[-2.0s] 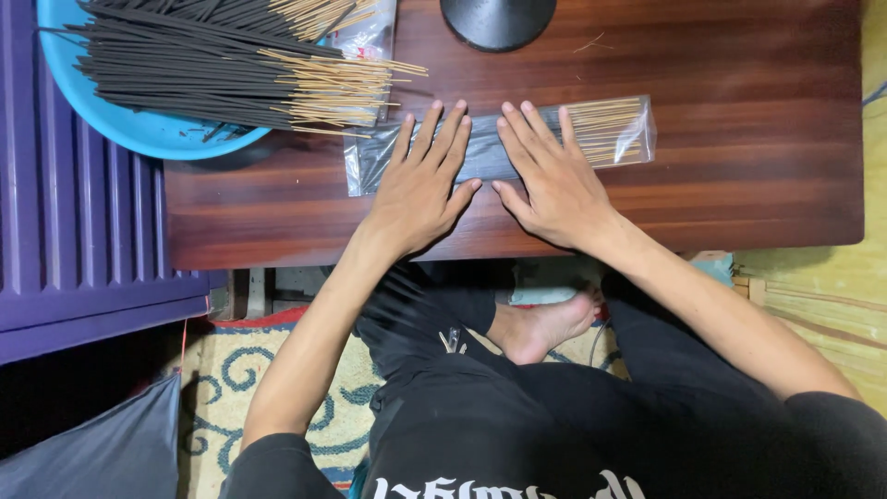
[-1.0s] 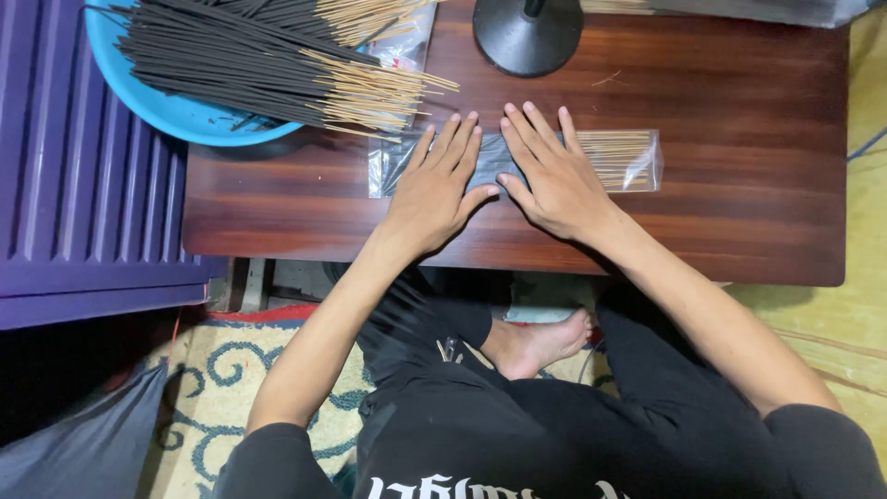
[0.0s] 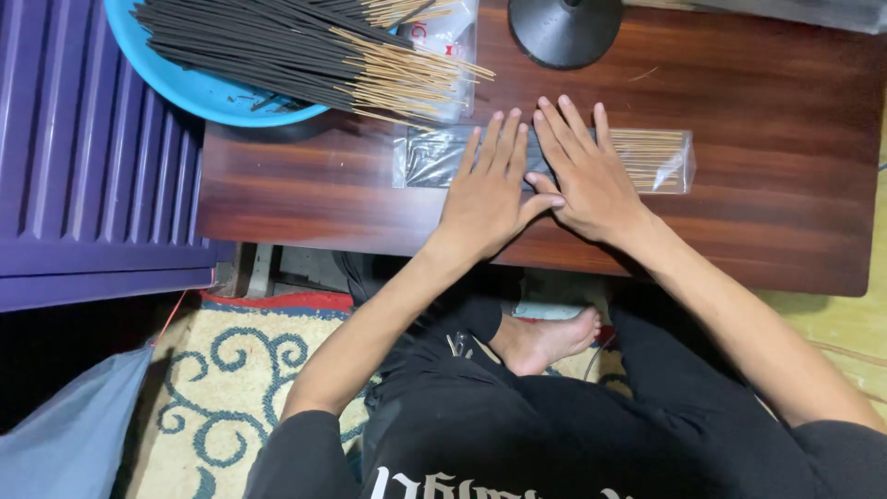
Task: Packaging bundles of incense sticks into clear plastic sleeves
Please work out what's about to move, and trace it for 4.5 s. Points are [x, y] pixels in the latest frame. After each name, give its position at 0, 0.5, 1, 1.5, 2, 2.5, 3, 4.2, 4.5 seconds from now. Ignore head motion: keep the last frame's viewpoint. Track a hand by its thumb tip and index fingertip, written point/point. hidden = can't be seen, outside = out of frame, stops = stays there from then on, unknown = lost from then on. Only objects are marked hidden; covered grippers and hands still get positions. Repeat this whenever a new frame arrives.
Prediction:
left hand: [562, 203]/[522, 127] [567, 202]/[524, 125] [599, 216]/[576, 132] [598, 215]/[573, 132] [601, 216]/[575, 132] [600, 215]/[574, 132] [601, 215]/[575, 132] [601, 220]/[602, 146] [600, 219]/[600, 144]
right hand: [530, 176]/[536, 115] [714, 164]/[734, 120] [738, 184]/[761, 142] [758, 171]/[764, 130] [767, 154]/[747, 119] [786, 168]/[770, 134] [789, 156]/[775, 122] [825, 170]/[813, 132] [776, 180]/[789, 141]

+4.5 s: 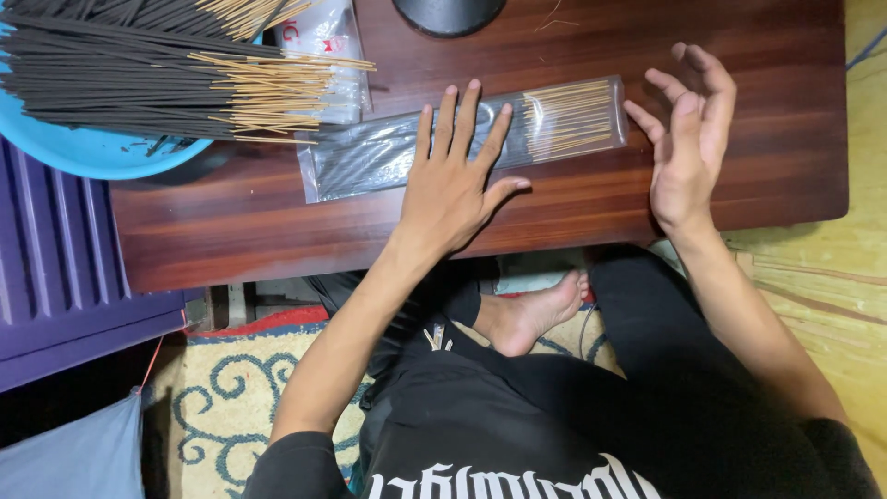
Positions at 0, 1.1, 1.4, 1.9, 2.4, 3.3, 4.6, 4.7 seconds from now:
left hand: [530, 181]/[507, 103] [533, 181]/[496, 102] [533, 183]/[496, 102] [533, 183]/[497, 102] [534, 184]/[497, 103] [535, 185]/[484, 101] [473, 189]/[440, 123] [454, 197]/[426, 138]
right hand: [690, 99]/[697, 51] [661, 124]/[685, 70] [663, 122]/[680, 72] [660, 114]/[683, 65] [629, 116]/[653, 63] [643, 87]/[674, 34] [547, 123]/[555, 66] [517, 131]/[514, 96]

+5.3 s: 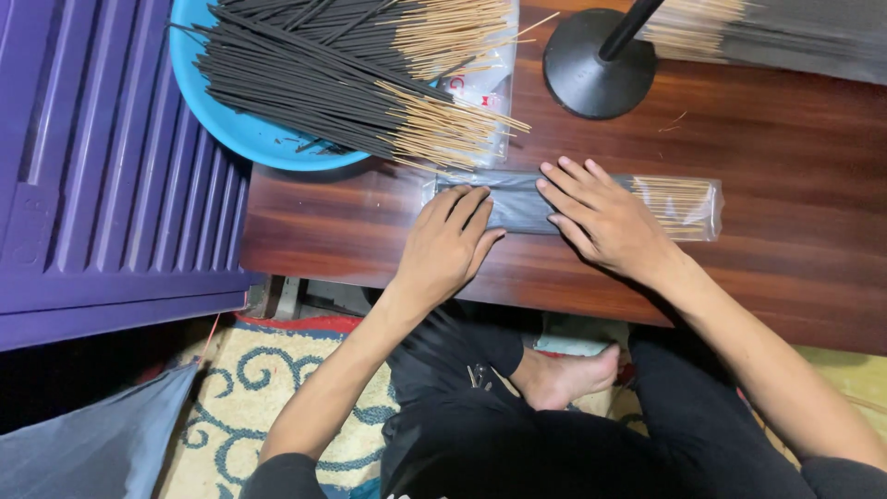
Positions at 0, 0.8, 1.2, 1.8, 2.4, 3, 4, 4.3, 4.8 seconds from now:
clear plastic sleeve of incense sticks: [572, 204] [561, 208] [561, 208] [561, 208] [561, 208] [561, 208] [550, 229] stops
single black incense stick: hidden hidden hidden hidden [425, 97] [606, 168] [672, 232] [722, 233] [756, 242]
left hand: [506, 228]/[492, 196] [441, 37]/[433, 30] [380, 68]/[398, 34] [390, 79]/[397, 40] [490, 114]/[497, 119] [603, 162]/[614, 159] [667, 234]/[673, 224] [686, 235]/[684, 231] [675, 230]/[683, 229]
right hand: [553, 214]/[534, 182] [493, 90]/[498, 85] [455, 85]/[453, 86] [455, 94]/[448, 94] [556, 123]/[543, 115] [630, 168]/[620, 167] [706, 239]/[711, 232] [682, 242]/[693, 227] [722, 239]/[736, 221]

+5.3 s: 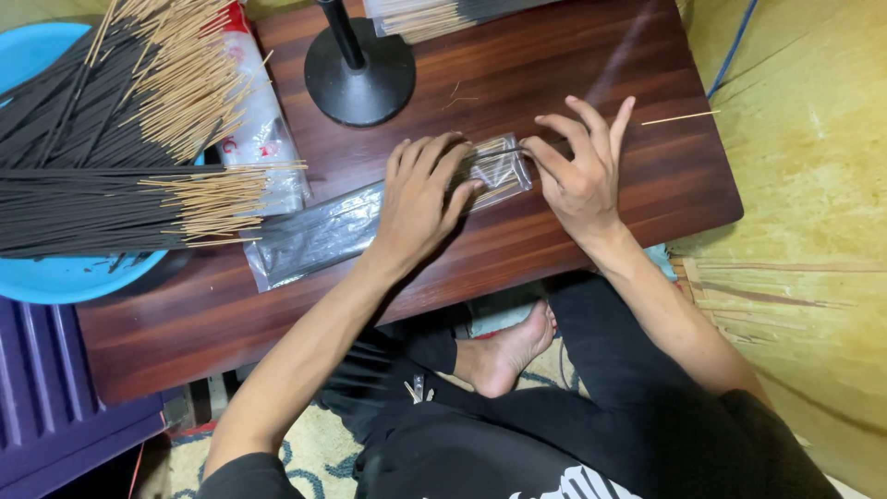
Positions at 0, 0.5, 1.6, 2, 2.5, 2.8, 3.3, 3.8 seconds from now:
clear plastic sleeve of incense sticks: [388, 212] [382, 213] [394, 215] [399, 216] [401, 215] [411, 215] [420, 214] [418, 213]
single black incense stick: [582, 136] [550, 151] [668, 148] [603, 155] [584, 147] [567, 151] [561, 160] [543, 169]
left hand: [480, 181]/[470, 144] [469, 181]/[478, 173] [479, 169]/[444, 115] [466, 194]/[452, 117] [461, 203]/[427, 131] [475, 208]/[450, 138] [469, 192]/[466, 146] [514, 227]/[499, 163]
right hand: [524, 144]/[526, 141] [504, 166]/[504, 162] [572, 142]/[561, 142] [540, 165]/[540, 158] [550, 159]/[549, 155] [544, 164]/[546, 152] [553, 165]/[558, 159] [565, 165]/[563, 159]

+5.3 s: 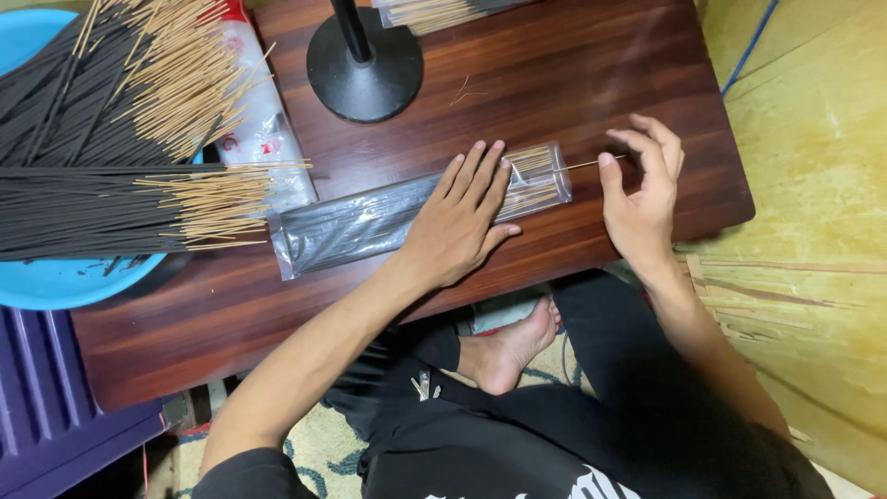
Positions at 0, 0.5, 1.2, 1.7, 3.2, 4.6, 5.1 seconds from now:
single black incense stick: [516, 182] [475, 187] hidden hidden hidden hidden hidden
left hand: [520, 227]/[507, 160] [521, 228]/[513, 164] [526, 229]/[517, 162] [525, 228]/[519, 163] [450, 196]/[432, 147] [367, 284]/[332, 227] [341, 271]/[284, 233]
right hand: [601, 157]/[608, 131] [571, 167]/[580, 129] [591, 162]/[588, 136] [591, 156]/[585, 134] [453, 191]/[430, 159] [429, 200]/[409, 161] [428, 198]/[410, 160]

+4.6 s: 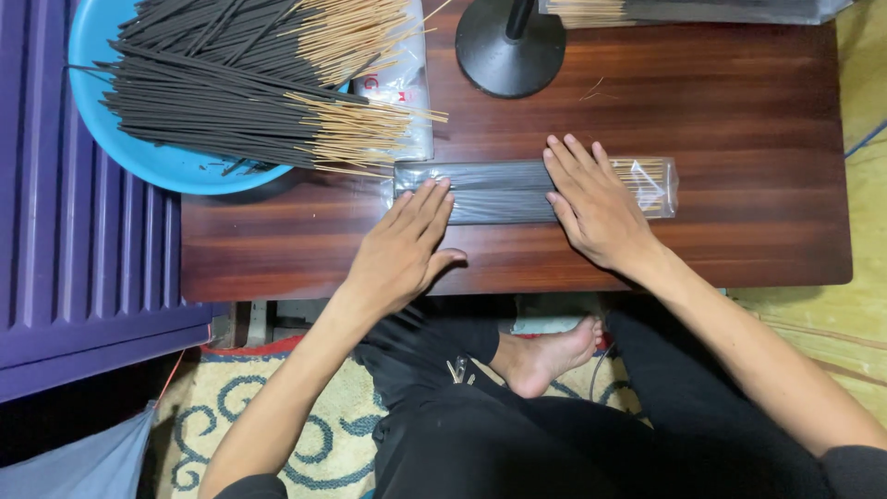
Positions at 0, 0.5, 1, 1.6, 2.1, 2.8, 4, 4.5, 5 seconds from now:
left hand: [468, 255]/[453, 192] [447, 236]/[404, 185] [491, 179]/[507, 163] [488, 177]/[505, 159] [493, 172]/[508, 155] [493, 181]/[510, 159] [509, 196]/[518, 186] [505, 197]/[516, 185] [501, 201]/[516, 183]
right hand: [548, 194]/[542, 151] [546, 192]/[542, 151] [554, 191]/[548, 148] [544, 204]/[536, 158] [539, 207]/[535, 156] [535, 187]/[518, 157] [525, 189]/[508, 159] [523, 195]/[510, 152] [520, 187]/[514, 135]

